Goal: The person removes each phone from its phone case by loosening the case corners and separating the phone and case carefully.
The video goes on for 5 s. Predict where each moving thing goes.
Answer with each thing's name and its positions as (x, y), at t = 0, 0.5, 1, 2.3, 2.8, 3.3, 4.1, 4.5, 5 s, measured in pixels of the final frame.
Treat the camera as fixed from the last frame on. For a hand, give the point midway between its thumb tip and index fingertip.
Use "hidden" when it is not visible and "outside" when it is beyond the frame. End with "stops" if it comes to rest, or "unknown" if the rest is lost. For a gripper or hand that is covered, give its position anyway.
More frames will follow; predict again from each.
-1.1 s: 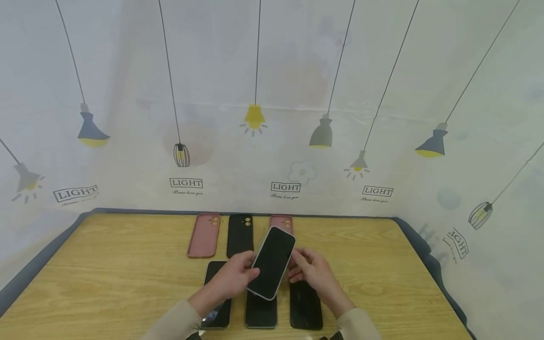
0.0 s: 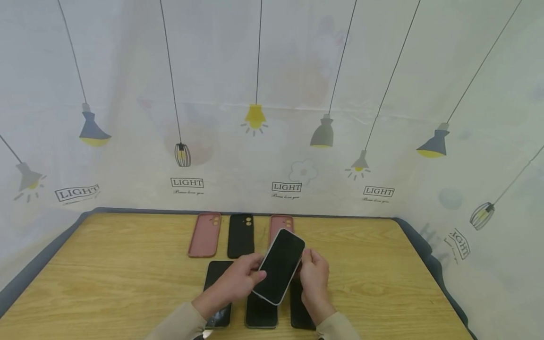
black-screened smartphone: (279, 266) (280, 266) (279, 265) (279, 265) (280, 264) (279, 264) (275, 262) (273, 257) (274, 257)
light blue phone case: (279, 266) (280, 266) (279, 265) (279, 265) (280, 264) (279, 264) (275, 262) (273, 257) (274, 257)
left hand: (270, 263) (271, 264) (268, 261) (268, 259) (268, 259) (268, 257) stops
right hand: (300, 250) (299, 249) (298, 246) (268, 285) (270, 286) (270, 284) (271, 283) (278, 287) (276, 284)

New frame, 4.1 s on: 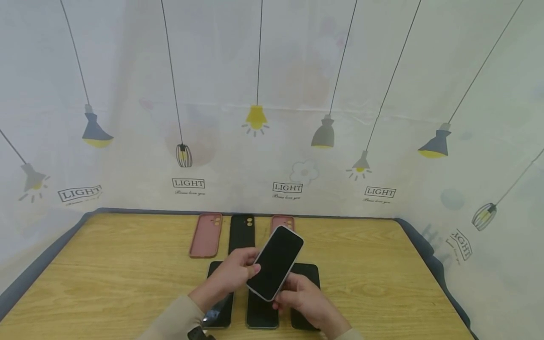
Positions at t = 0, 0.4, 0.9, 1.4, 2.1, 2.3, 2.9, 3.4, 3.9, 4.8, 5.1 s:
black-screened smartphone: (275, 263) (274, 257) (275, 257) (279, 259) (284, 257) (284, 257) (287, 260) (298, 261) (312, 263) (334, 273) (339, 278)
light blue phone case: (275, 263) (274, 257) (275, 257) (279, 260) (282, 258) (281, 258) (281, 259) (282, 258) (285, 254) (295, 240) (299, 235)
left hand: (266, 257) (264, 255) (266, 255) (270, 256) (272, 258) (272, 258) (273, 261) (274, 261) (276, 255) (286, 241) (289, 236)
right hand: (272, 283) (278, 287) (276, 285) (276, 283) (282, 277) (285, 276) (290, 277) (303, 279) (318, 282) (338, 290) (346, 296)

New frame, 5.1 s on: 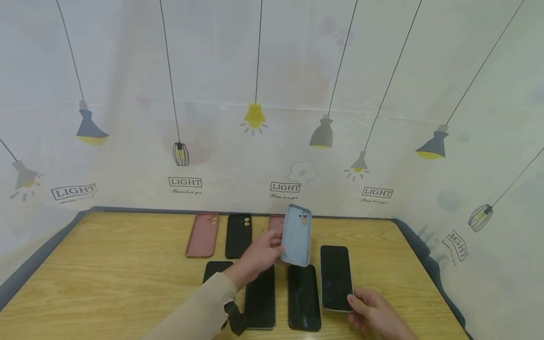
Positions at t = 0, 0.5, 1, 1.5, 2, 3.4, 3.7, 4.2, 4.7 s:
black-screened smartphone: (337, 279) (339, 285) (342, 291) (344, 296) stops
light blue phone case: (297, 235) (301, 233) (304, 231) (303, 232) (304, 233) (305, 240) (305, 240) (306, 242) (310, 240)
left hand: (286, 237) (291, 234) (293, 234) (293, 235) (294, 235) (297, 241) (298, 242) (298, 242) (302, 244)
right hand: (343, 296) (346, 301) (350, 306) (353, 311) (357, 314) (350, 277) (344, 270) (338, 263) (334, 258)

